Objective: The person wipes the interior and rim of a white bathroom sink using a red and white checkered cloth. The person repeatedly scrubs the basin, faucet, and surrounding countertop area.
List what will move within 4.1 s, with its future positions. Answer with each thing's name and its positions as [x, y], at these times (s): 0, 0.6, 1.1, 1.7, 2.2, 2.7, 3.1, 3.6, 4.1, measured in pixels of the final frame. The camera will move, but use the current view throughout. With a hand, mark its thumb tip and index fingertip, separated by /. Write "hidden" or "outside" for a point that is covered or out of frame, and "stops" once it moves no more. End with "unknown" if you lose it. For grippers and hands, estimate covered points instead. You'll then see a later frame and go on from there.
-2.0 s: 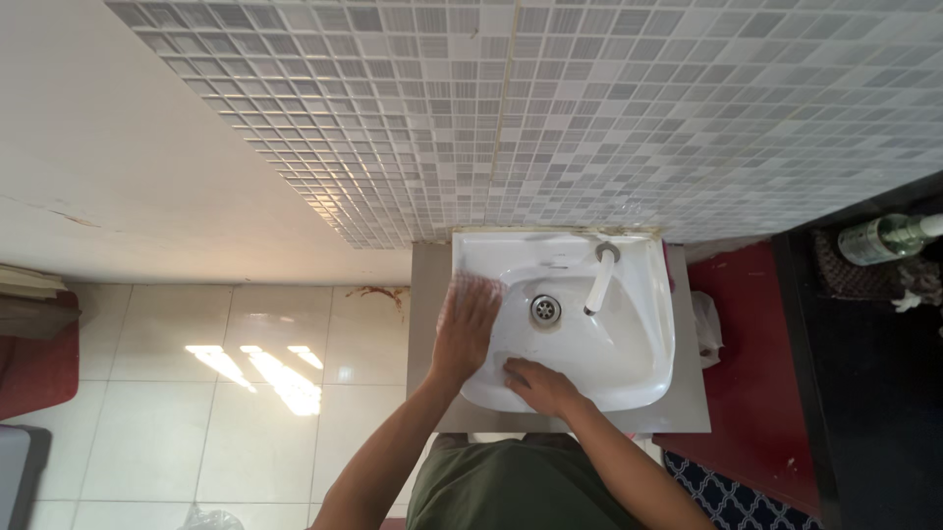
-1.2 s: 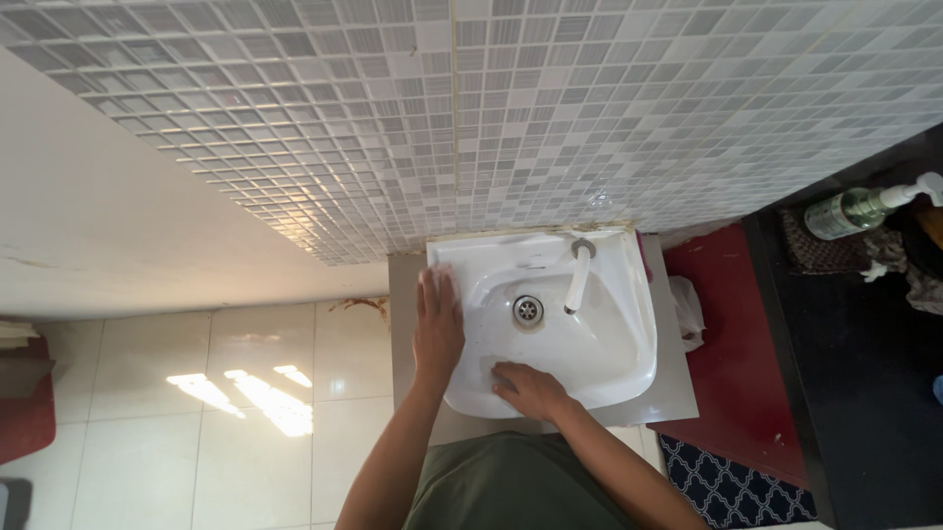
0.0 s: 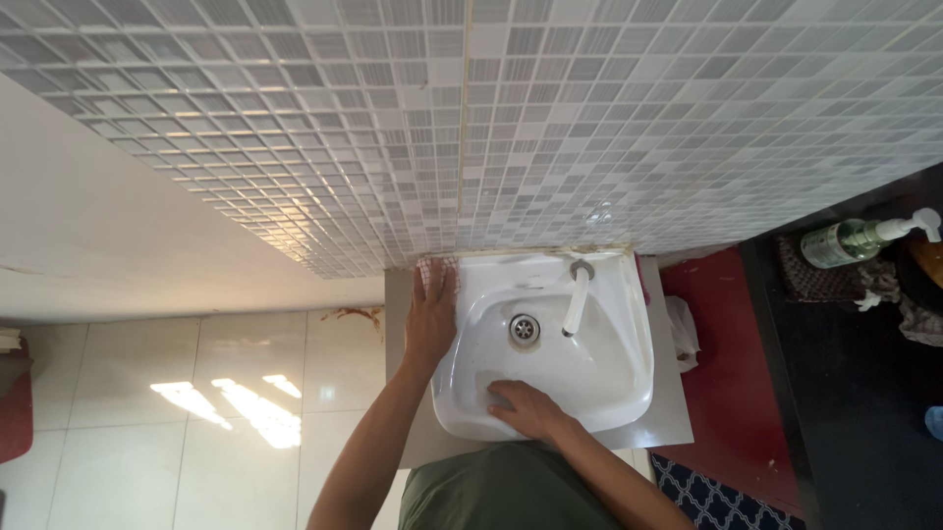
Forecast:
red and white checkered cloth: [435, 277] [439, 342] [439, 306] [464, 385] [481, 381] [575, 394] [617, 386] [632, 339] [633, 364]
left hand: [447, 306]/[450, 270] [452, 374]/[450, 333] [458, 333]/[453, 302] [493, 422]/[487, 381] [456, 394]/[454, 361] [506, 423]/[492, 391] [549, 405]/[537, 405] [553, 407]/[543, 406] [555, 407]/[545, 406]
right hand: [493, 409]/[492, 388] [494, 398]/[492, 381] [502, 393]/[499, 378] [513, 383]/[513, 371] [472, 396]/[472, 368] [544, 419]/[544, 391] [586, 406]/[606, 373] [610, 361]/[629, 325] [613, 387]/[623, 352]

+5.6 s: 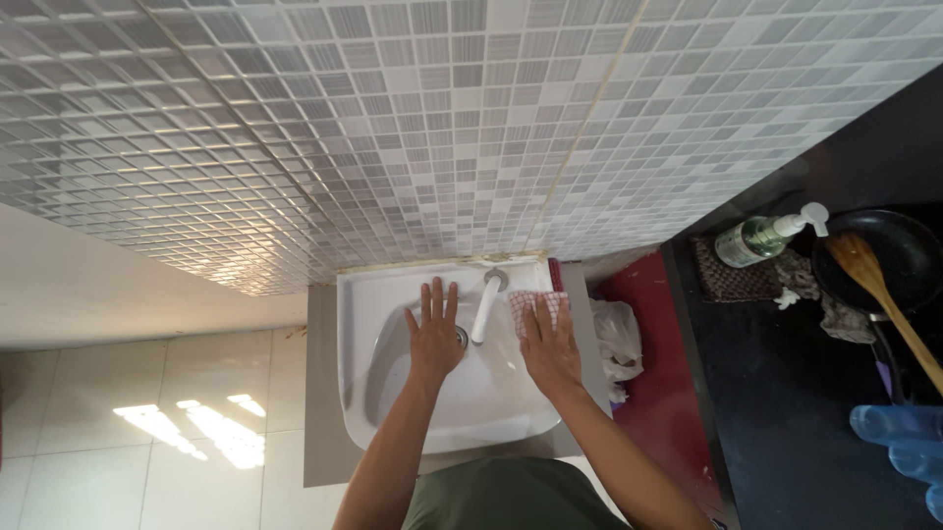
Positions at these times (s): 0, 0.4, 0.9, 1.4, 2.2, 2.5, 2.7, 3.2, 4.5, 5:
red and white checkered cloth: [538, 311] [532, 285] [535, 295] [534, 289] [535, 279] [547, 279] [525, 258] [523, 308] [485, 267] [474, 270]
left hand: [451, 333]/[451, 283] [446, 331]/[447, 284] [448, 329]/[449, 282] [452, 329]/[450, 282] [450, 334]/[453, 282] [451, 337]/[454, 283] [449, 334]/[454, 283] [447, 336]/[451, 282] [425, 341]/[425, 295] [492, 305]/[492, 268]
right hand: [524, 340]/[528, 307] [530, 308]/[527, 279] [539, 318]/[531, 293] [538, 310]/[534, 282] [538, 303]/[533, 275] [543, 301]/[544, 270] [527, 290]/[514, 264] [530, 330]/[516, 305] [458, 290]/[479, 260] [495, 305]/[501, 277]

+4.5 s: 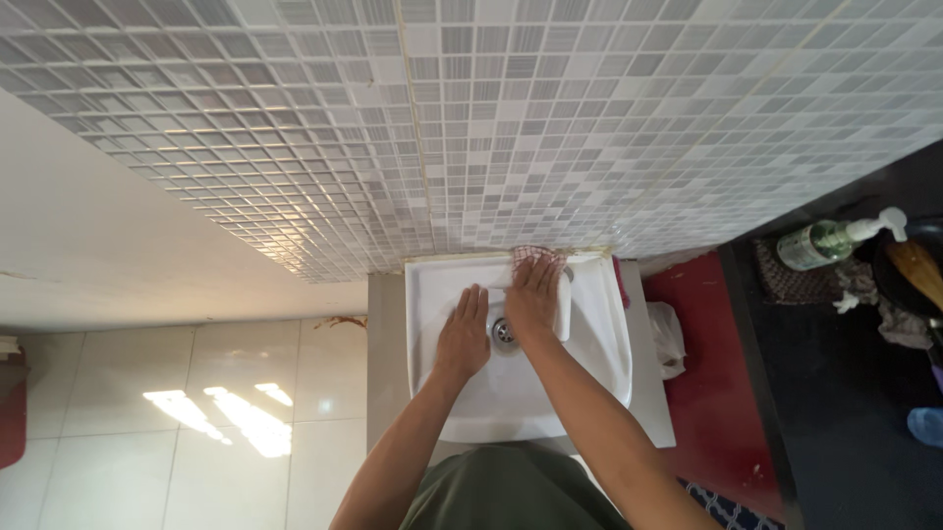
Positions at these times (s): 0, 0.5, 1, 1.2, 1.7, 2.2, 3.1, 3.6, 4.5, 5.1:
red and white checkered cloth: [538, 265] [530, 268] [502, 274] [533, 269] [461, 282] [523, 276] [485, 277] [493, 273] [418, 315] [416, 285]
left hand: [480, 336]/[482, 291] [547, 303]/[549, 266] [526, 302]/[525, 266] [546, 298]/[553, 262] [485, 299]/[476, 265] [529, 303]/[541, 268] [494, 296]/[500, 263] [498, 298]/[511, 266] [425, 334]/[401, 303] [421, 299]/[405, 264]
right hand: [510, 287]/[532, 259] [550, 303]/[555, 276] [548, 309]/[552, 284] [549, 309]/[553, 283] [552, 312]/[554, 286] [547, 310]/[556, 287] [591, 320]/[603, 290] [583, 331]/[602, 293] [581, 331]/[600, 293] [576, 343]/[598, 307]

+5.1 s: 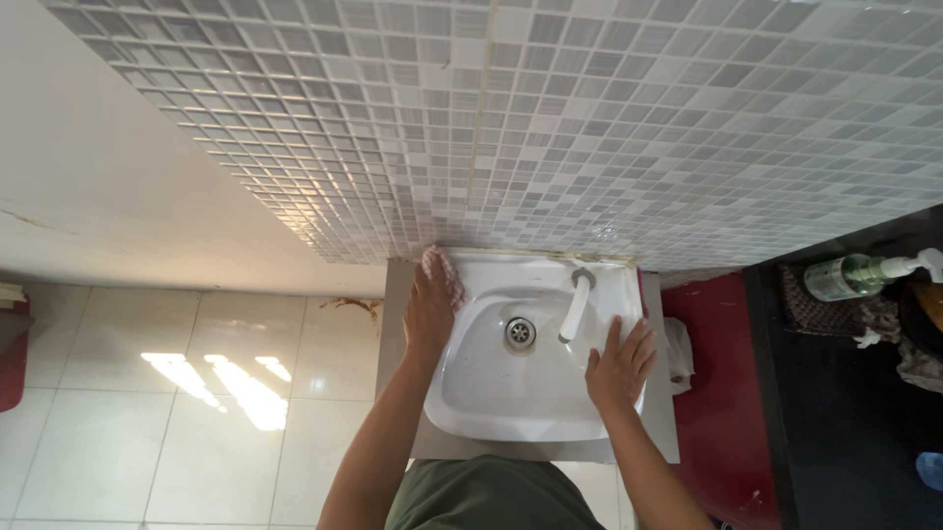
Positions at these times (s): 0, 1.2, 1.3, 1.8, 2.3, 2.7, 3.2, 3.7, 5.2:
red and white checkered cloth: [442, 275] [438, 359] [443, 384] [442, 362] [519, 420] [457, 402] [483, 406] [504, 410] [641, 390]
left hand: [445, 290]/[434, 253] [441, 387]/[439, 345] [443, 408]/[436, 368] [464, 380]/[445, 347] [539, 454]/[536, 414] [459, 435]/[477, 404] [490, 425]/[503, 398] [467, 448]/[468, 398] [597, 415]/[584, 422]
right hand: [593, 353]/[619, 319] [544, 384]/[548, 373] [546, 385]/[550, 375] [545, 408]/[545, 399] [552, 428]/[549, 403] [552, 427]/[553, 404] [547, 410]/[548, 394] [474, 420]/[473, 392] [615, 409]/[632, 377]

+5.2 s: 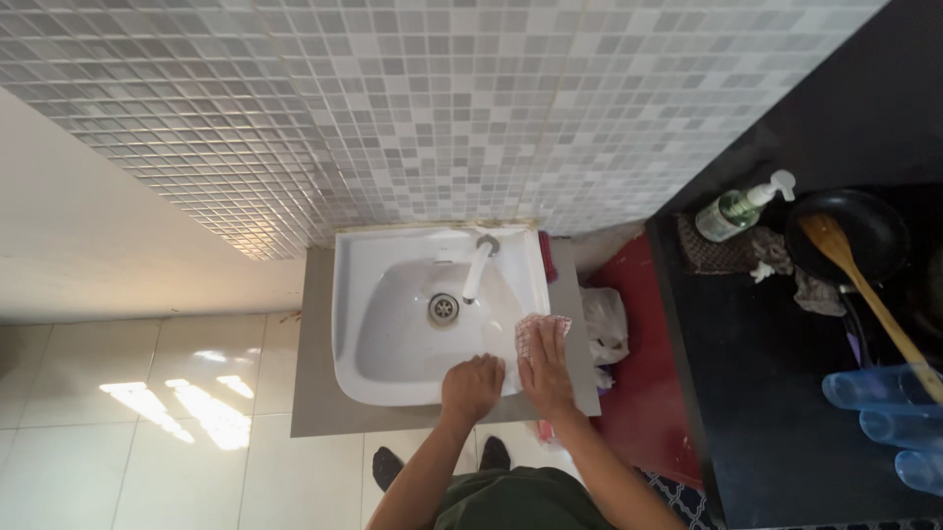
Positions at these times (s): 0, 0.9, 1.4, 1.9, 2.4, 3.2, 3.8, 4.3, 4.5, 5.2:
red and white checkered cloth: [542, 334] [536, 311] [526, 260] [529, 298] [524, 243] [518, 238] [526, 298] [516, 237] [516, 249] [521, 272]
left hand: [500, 363]/[493, 372] [500, 360]/[494, 369] [489, 387]/[488, 363] [481, 338]/[481, 339] [481, 279]/[476, 248] [482, 267]/[476, 241] [480, 270]/[476, 242] stops
right hand: [521, 356]/[532, 323] [527, 340]/[534, 303] [519, 280]/[526, 251] [520, 321]/[529, 291] [517, 259]/[523, 231] [519, 256]/[514, 230] [522, 306]/[526, 286] [507, 263]/[511, 234] [501, 275]/[507, 245] [508, 302]/[516, 270]

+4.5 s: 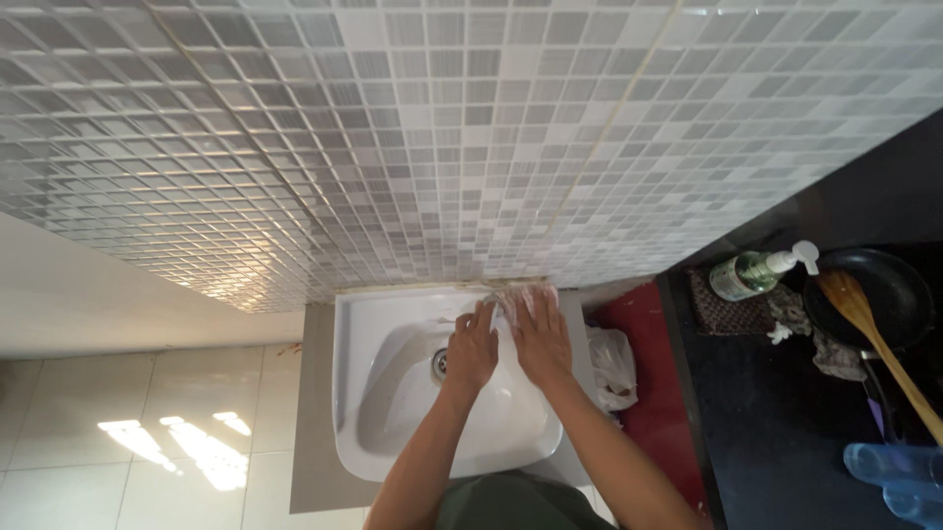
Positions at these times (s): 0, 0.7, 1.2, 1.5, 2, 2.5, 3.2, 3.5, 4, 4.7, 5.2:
red and white checkered cloth: [530, 302] [536, 326] [535, 320] [531, 294] [534, 302] [533, 295] [536, 325] [532, 310] [543, 369] [551, 379] [533, 308]
left hand: [495, 332]/[490, 300] [494, 335]/[493, 302] [495, 336]/[493, 303] [493, 335]/[492, 301] [494, 334]/[493, 300] [493, 334]/[491, 302] [495, 335]/[492, 302] [493, 334]/[492, 300] [487, 352]/[479, 312] [466, 341]/[464, 310] [482, 326]/[483, 298]
right hand: [515, 329]/[521, 298] [522, 358]/[531, 323] [519, 348]/[531, 317] [520, 320]/[526, 290] [522, 323]/[532, 292] [528, 318]/[530, 289] [535, 350]/[537, 318] [529, 335]/[535, 305] [537, 394]/[543, 362] [552, 399]/[553, 369] [514, 331]/[516, 302]

